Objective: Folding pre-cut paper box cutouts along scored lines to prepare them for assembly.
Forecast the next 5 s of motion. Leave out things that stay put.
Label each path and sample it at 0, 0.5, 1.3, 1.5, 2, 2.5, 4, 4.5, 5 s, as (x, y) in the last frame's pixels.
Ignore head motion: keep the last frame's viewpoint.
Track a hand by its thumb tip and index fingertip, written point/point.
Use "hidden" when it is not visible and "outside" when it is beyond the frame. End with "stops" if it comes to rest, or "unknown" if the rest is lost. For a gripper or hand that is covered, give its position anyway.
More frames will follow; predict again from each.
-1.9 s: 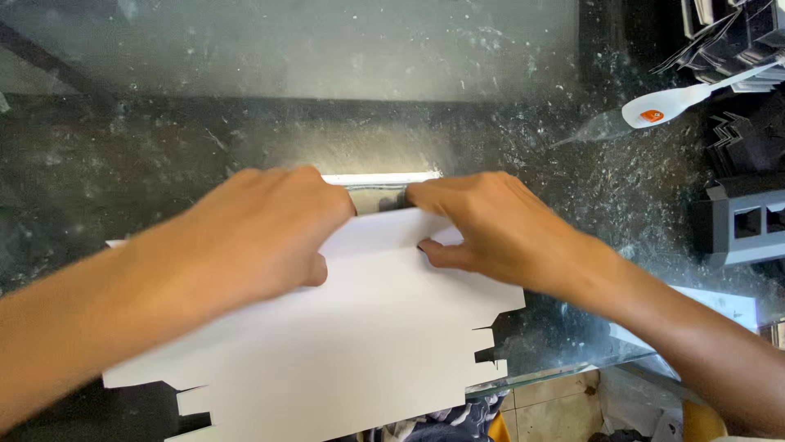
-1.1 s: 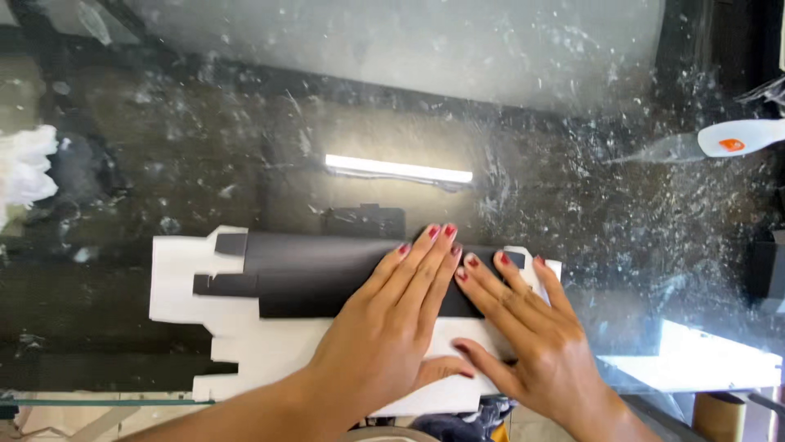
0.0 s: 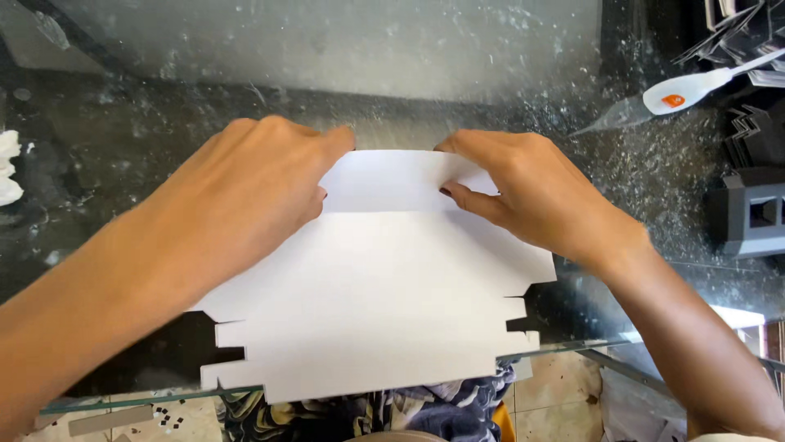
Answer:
white and black paper box cutout: (356, 268) (356, 267) (364, 273) (368, 268) (357, 258) (350, 249) (357, 249) (364, 249) (361, 242)
left hand: (299, 186)/(314, 177) (323, 193)/(330, 200) (297, 273)/(263, 182) (289, 236)/(302, 167) (318, 168)/(295, 165) (311, 164)/(307, 192) unknown
right hand: (448, 189)/(444, 158) (467, 223)/(444, 201) (460, 260)/(450, 215) (443, 227)/(450, 196) (437, 176)/(435, 146) (442, 179)/(438, 177) (480, 240)/(463, 197) (459, 212)/(461, 199) (449, 196)/(423, 178)

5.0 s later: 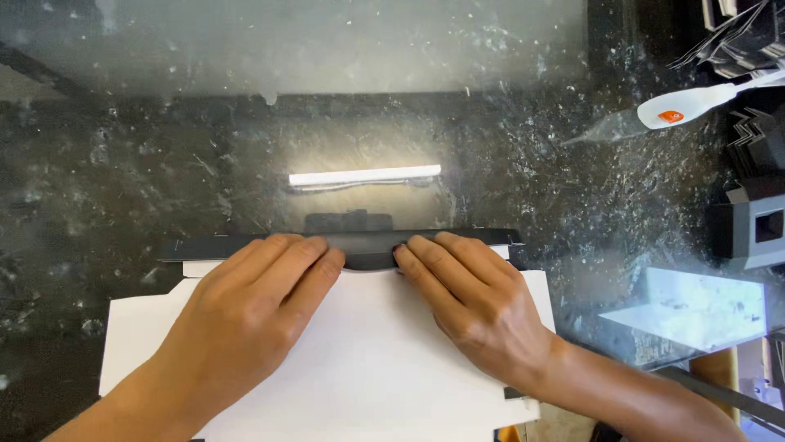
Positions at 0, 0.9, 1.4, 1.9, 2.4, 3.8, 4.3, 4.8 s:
white and black paper box cutout: (337, 338) (340, 308) (343, 311) (345, 329) (410, 239) (345, 327) (347, 323) (339, 330)
left hand: (310, 261)/(333, 253) (335, 239)/(346, 150) (324, 231)/(338, 153) (144, 367)/(136, 265) (286, 314)/(283, 266) (337, 300)/(306, 293) (329, 288)/(307, 281) (325, 281)/(319, 258)
right hand: (430, 271)/(401, 252) (470, 201)/(483, 211) (410, 309)/(394, 242) (416, 251)/(404, 224) (460, 354)/(467, 301) (496, 208)/(495, 221) (497, 223)/(508, 176) (439, 271)/(434, 226)

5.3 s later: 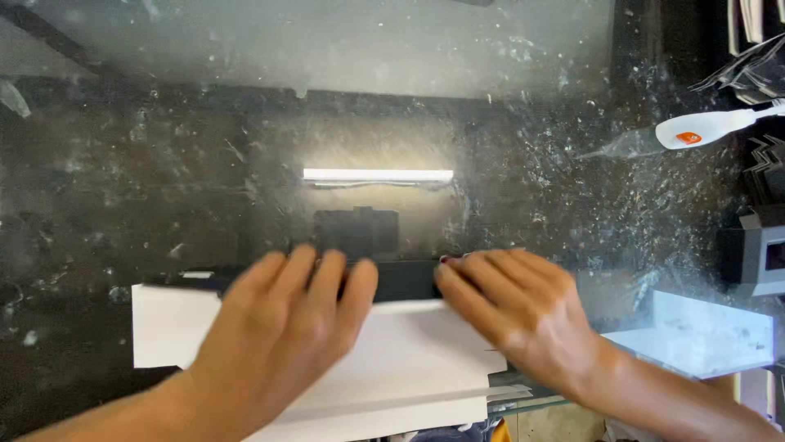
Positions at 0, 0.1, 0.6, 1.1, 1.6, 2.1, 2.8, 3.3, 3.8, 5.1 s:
white and black paper box cutout: (350, 329) (349, 334) (347, 312) (350, 330) (348, 314) (346, 314) (344, 311) (347, 317) (372, 306) (375, 301)
left hand: (311, 266)/(330, 293) (331, 295)/(330, 295) (462, 392)/(438, 266) (316, 352)/(313, 282) (300, 239)/(292, 235) (291, 214)/(310, 242) (449, 368)/(431, 236) (279, 322)/(254, 222) (285, 215)/(329, 196) (453, 299)/(451, 205)
right hand: (458, 271)/(454, 282) (459, 314)/(443, 292) (456, 351)/(452, 286) (445, 332)/(458, 283) (435, 250)/(450, 236) (434, 238)/(435, 228) (438, 333)/(437, 266) (454, 311)/(443, 264) (452, 235)/(451, 223) (463, 302)/(454, 244)

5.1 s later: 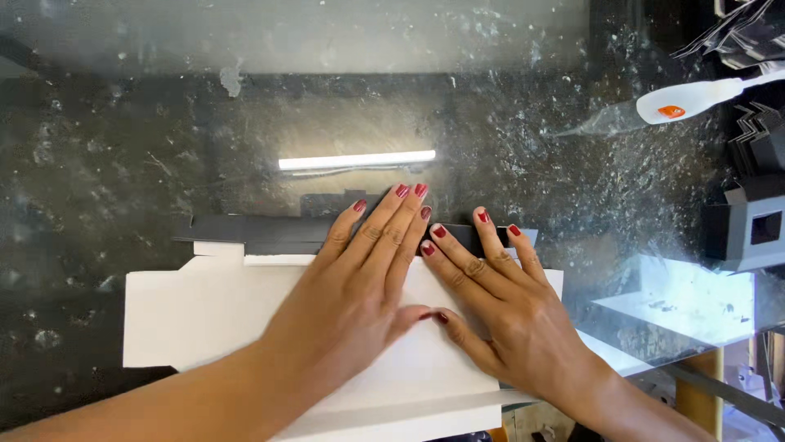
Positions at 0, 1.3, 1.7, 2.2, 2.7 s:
white and black paper box cutout: (346, 319) (335, 323) (330, 315) (332, 321) (343, 315)
left hand: (432, 309)/(423, 210) (300, 246)/(316, 239) (308, 232)/(300, 184) (315, 228)/(293, 132) (315, 225)/(286, 115)
right hand: (442, 312)/(430, 251) (378, 267)/(369, 243) (384, 229)/(373, 231) (418, 244)/(426, 242) (418, 236)/(443, 185)

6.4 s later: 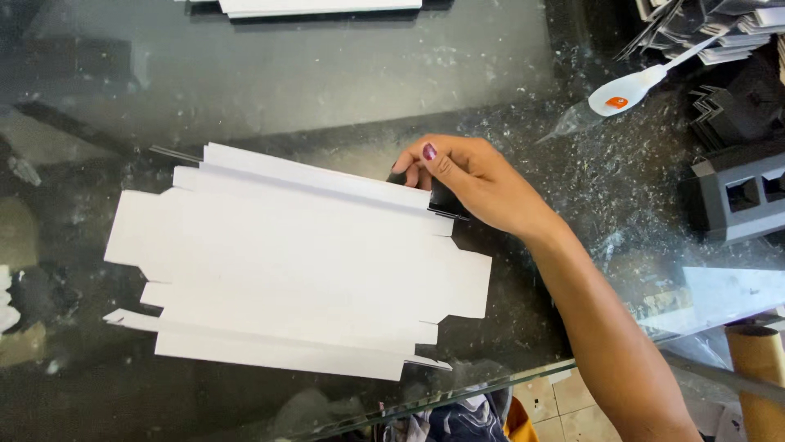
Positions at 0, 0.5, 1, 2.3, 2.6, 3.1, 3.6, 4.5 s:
white and black paper box cutout: (298, 258) (291, 274) (346, 291) (367, 283) (373, 276) (370, 271) (362, 263) (355, 260)
right hand: (422, 143)/(395, 173) (377, 248)/(372, 205) (393, 185)/(378, 185) (304, 286)/(261, 266) (467, 235)/(452, 171) (455, 241)/(452, 176) (440, 182)/(463, 182) (441, 387)/(423, 327)

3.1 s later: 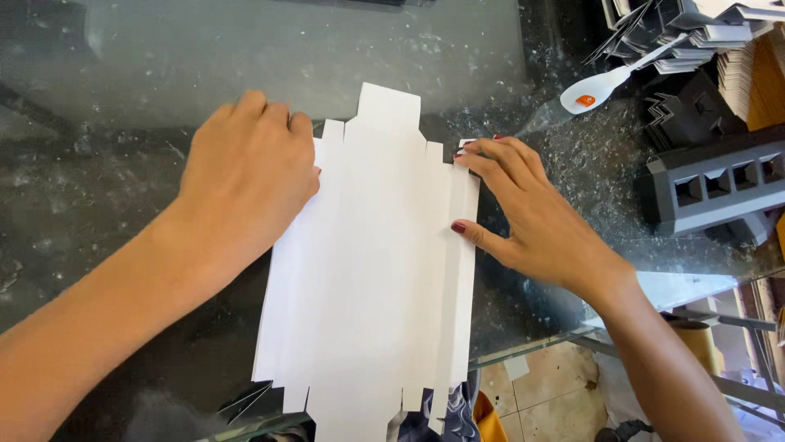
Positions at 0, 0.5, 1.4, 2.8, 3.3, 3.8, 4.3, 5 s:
white and black paper box cutout: (368, 255) (358, 249) (355, 244) (357, 266) (346, 259) (349, 255) (353, 252) (352, 248)
left hand: (307, 167)/(281, 152) (289, 145)/(272, 138) (267, 367)/(281, 303) (287, 421)/(300, 414) (280, 377)/(308, 379) (294, 404)/(305, 390) (305, 389)/(310, 379) (290, 422)/(330, 365)
right hand: (456, 228)/(455, 165) (440, 172)/(461, 174) (436, 371)/(422, 310) (420, 399)/(412, 396) (422, 375)/(400, 367) (418, 375)/(402, 363) (414, 380)/(413, 379) (412, 390)/(379, 376)

